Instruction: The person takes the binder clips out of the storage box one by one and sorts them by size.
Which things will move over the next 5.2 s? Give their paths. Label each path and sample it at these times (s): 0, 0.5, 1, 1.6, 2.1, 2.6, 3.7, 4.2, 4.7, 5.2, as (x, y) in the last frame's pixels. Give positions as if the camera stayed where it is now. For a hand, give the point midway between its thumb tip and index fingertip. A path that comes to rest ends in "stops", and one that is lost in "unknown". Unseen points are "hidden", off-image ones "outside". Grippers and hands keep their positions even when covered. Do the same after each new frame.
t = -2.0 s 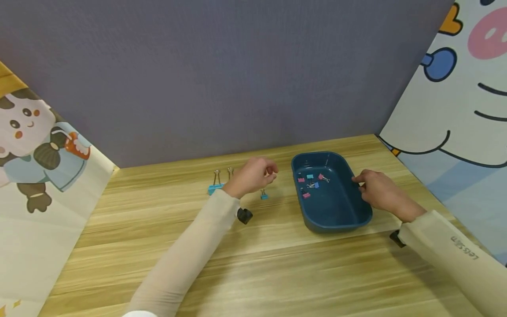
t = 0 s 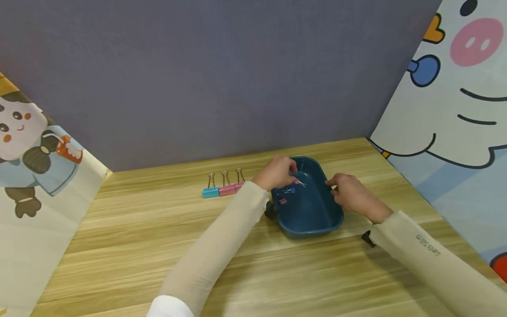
small blue binder clip: (292, 190) hidden hidden hidden hidden (294, 172) (257, 190) (247, 199) stops
left hand: (300, 177) (303, 180) (299, 186) (300, 185) (306, 181) (304, 171) (263, 191) (253, 203) stops

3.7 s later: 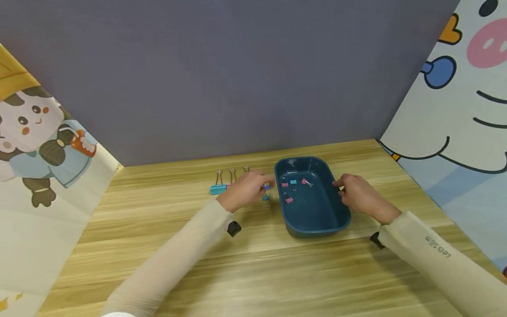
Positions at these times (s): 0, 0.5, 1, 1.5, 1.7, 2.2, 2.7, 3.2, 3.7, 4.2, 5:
small blue binder clip: (267, 188) (257, 198) (256, 199) (259, 200) (260, 199) hidden hidden hidden hidden hidden (258, 199)
left hand: (271, 189) (261, 201) (258, 202) (258, 202) (259, 202) (267, 194) (279, 185) (297, 181) (306, 184) (300, 194) (301, 196)

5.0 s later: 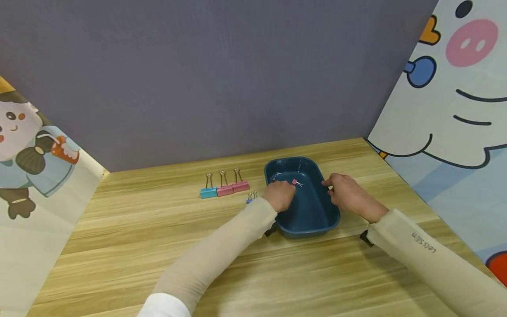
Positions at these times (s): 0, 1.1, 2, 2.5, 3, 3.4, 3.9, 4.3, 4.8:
small pink binder clip: hidden (267, 188) (240, 202) (242, 202) hidden hidden hidden hidden (242, 202)
left hand: (292, 197) (272, 193) (239, 206) (243, 206) (248, 194) (266, 186) (286, 171) (292, 168) (301, 169)

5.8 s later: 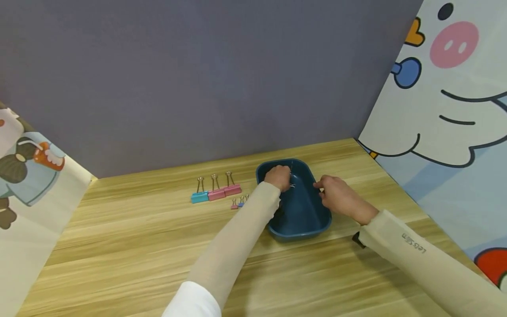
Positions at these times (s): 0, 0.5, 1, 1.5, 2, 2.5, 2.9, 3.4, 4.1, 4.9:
small pink binder clip: (293, 180) (297, 177) (292, 173) (261, 184) (217, 202) (223, 206) stops
left hand: (291, 180) (294, 181) (296, 176) (264, 187) (220, 207) (222, 213) (229, 213) (235, 199) (259, 182) (288, 170)

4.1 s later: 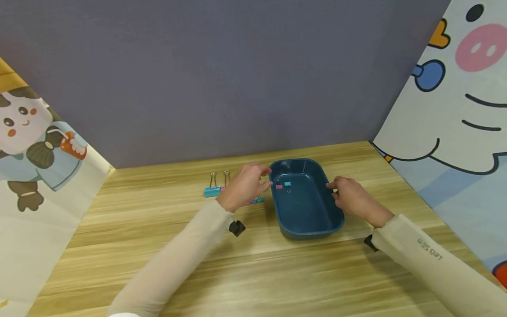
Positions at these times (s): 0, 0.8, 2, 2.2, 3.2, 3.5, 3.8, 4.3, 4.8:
small teal binder clip: (288, 184) hidden hidden hidden hidden (300, 174) (276, 177) (249, 194) (225, 208)
left hand: (274, 180) (303, 169) (298, 180) (299, 183) (314, 179) (304, 176) (281, 178) (242, 202) (221, 208)

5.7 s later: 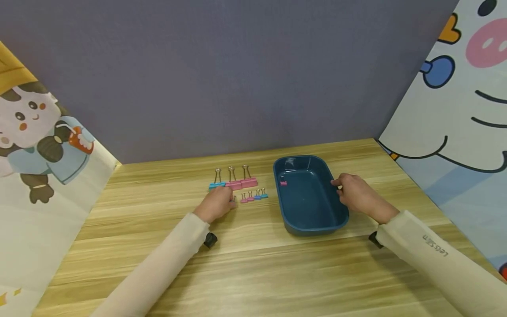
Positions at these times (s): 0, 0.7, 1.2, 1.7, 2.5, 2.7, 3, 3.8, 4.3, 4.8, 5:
left hand: (234, 208) (241, 196) (261, 180) (282, 167) (300, 166) (298, 167) (296, 171) (300, 174) (300, 175) (306, 170) (301, 166)

